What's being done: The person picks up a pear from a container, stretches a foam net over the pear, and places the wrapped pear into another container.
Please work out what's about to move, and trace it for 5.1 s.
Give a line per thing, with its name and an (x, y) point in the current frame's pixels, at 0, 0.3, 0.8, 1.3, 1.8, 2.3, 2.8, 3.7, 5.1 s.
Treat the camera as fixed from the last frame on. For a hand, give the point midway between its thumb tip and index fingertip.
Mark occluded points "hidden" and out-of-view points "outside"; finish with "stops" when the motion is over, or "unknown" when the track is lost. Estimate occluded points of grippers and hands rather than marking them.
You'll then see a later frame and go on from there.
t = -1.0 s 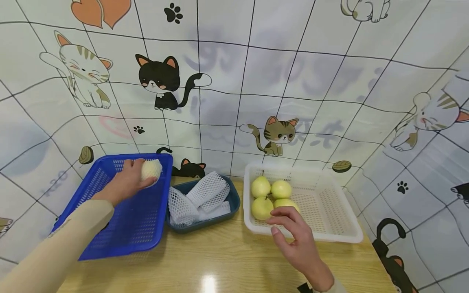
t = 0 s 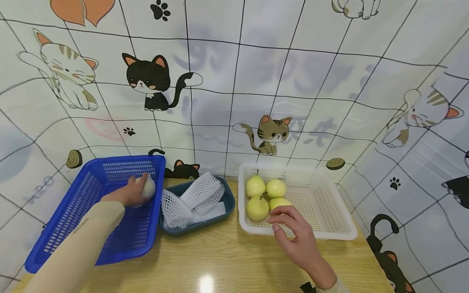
yellow pear in white foam net: (145, 187) (145, 190) (131, 200) (123, 201) stops
yellow pear: (280, 207) (280, 207) (280, 207) (280, 207) (280, 207) (280, 207) (280, 207) (282, 209) (290, 194)
right hand: (274, 226) (277, 221) (282, 214) (288, 211) (292, 201) (290, 191) (290, 189) (277, 204) (287, 191)

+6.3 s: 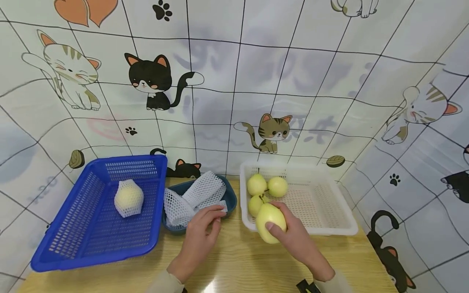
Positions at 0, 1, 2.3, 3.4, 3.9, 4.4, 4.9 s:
yellow pear: (270, 223) (225, 246) (218, 262) stops
white plastic basket: (298, 199) (298, 199) (298, 199) (298, 199) (310, 199) (316, 201) (315, 200)
left hand: (224, 216) (198, 218) (202, 219) (201, 221) (199, 223) (205, 217) (213, 187)
right hand: (268, 215) (223, 246) (218, 257) (246, 211) (262, 215) (269, 217) (268, 218)

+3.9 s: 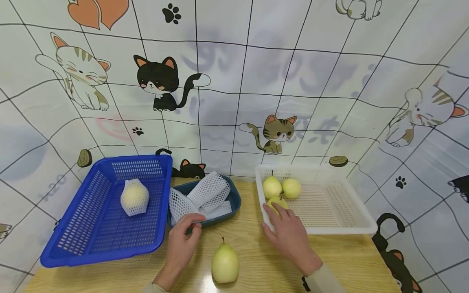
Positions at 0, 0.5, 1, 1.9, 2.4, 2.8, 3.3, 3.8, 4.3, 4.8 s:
white foam net sleeve: (207, 188) (207, 188) (207, 188) (212, 182) (211, 179) (216, 189) (218, 194) (224, 193) (230, 205) (229, 204)
left hand: (204, 223) (209, 217) (218, 188) (207, 181) (208, 176) (215, 187) (219, 192) (214, 190) (211, 193) (213, 200)
right hand: (267, 216) (273, 218) (273, 218) (268, 219) (251, 211) (238, 207) (235, 207) (246, 199) (249, 196) (252, 189)

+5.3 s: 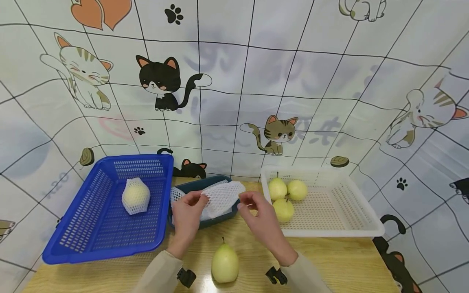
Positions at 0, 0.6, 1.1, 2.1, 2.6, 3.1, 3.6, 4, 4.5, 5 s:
white foam net sleeve: (222, 199) (230, 204) (234, 214) (230, 223) (227, 226) (224, 225) (224, 228) (225, 231) stops
left hand: (210, 195) (228, 202) (224, 204) (215, 222) (217, 233) (217, 236) (216, 237) (216, 242) (215, 244) (221, 263)
right hand: (242, 200) (240, 201) (245, 201) (250, 217) (245, 238) (240, 239) (239, 240) stops

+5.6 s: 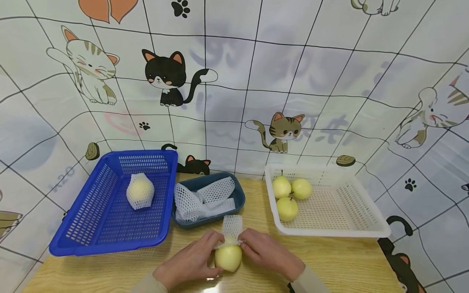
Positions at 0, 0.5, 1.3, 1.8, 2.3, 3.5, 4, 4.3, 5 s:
yellow pear: (228, 256) (227, 254) (227, 252) (227, 240) (227, 231) (239, 220) (244, 216) (243, 214) (245, 206)
white foam net sleeve: (232, 231) (231, 232) (231, 230) (232, 226) (231, 219) (240, 208) (245, 206) (244, 204) (242, 199)
left hand: (227, 256) (230, 254) (232, 254) (231, 241) (229, 235) (233, 225) (232, 217) (232, 214) (235, 224)
right hand: (243, 245) (241, 248) (243, 247) (242, 246) (247, 234) (249, 211) (254, 207) (250, 208) (252, 200)

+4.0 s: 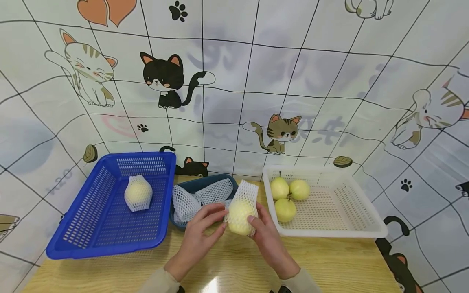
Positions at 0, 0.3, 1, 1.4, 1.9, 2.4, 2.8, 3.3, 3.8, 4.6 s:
yellow pear: (242, 217) (241, 215) (242, 207) (243, 206) (239, 211) (230, 212) (228, 213) (225, 216) (227, 213) (229, 214)
white foam net sleeve: (243, 207) (242, 205) (240, 200) (240, 200) (234, 206) (228, 208) (226, 209) (224, 211) (227, 209) (230, 211)
left hand: (230, 218) (230, 216) (232, 225) (226, 214) (230, 208) (224, 210) (223, 208) (228, 208) stops
right hand: (252, 208) (248, 209) (250, 201) (251, 201) (245, 205) (243, 211) (240, 214) (238, 215) (233, 233) (249, 203)

